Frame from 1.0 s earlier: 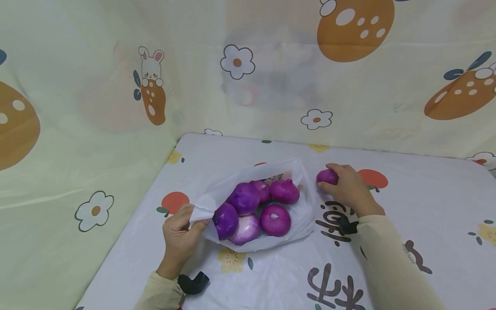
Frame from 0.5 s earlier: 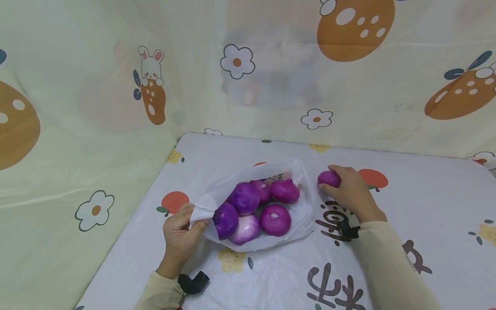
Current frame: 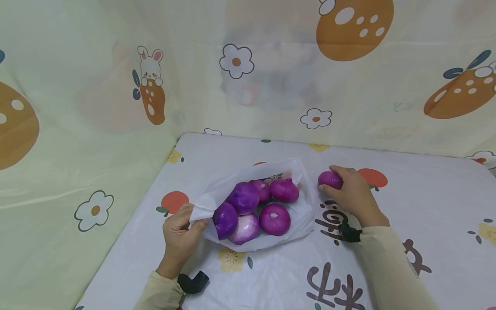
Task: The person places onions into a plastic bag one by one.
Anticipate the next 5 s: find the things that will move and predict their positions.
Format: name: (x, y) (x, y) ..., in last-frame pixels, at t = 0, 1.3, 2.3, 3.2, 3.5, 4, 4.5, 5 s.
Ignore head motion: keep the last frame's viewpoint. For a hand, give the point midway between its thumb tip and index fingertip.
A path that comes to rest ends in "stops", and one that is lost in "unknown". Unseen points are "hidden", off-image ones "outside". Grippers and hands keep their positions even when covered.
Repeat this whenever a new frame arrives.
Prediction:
purple onion: (330, 181) (326, 176) (317, 175) (294, 181) (286, 186) (279, 190) (272, 196) (269, 199)
right hand: (331, 177) (327, 173) (316, 173) (295, 179) (289, 183) (279, 189) (272, 195) (269, 199)

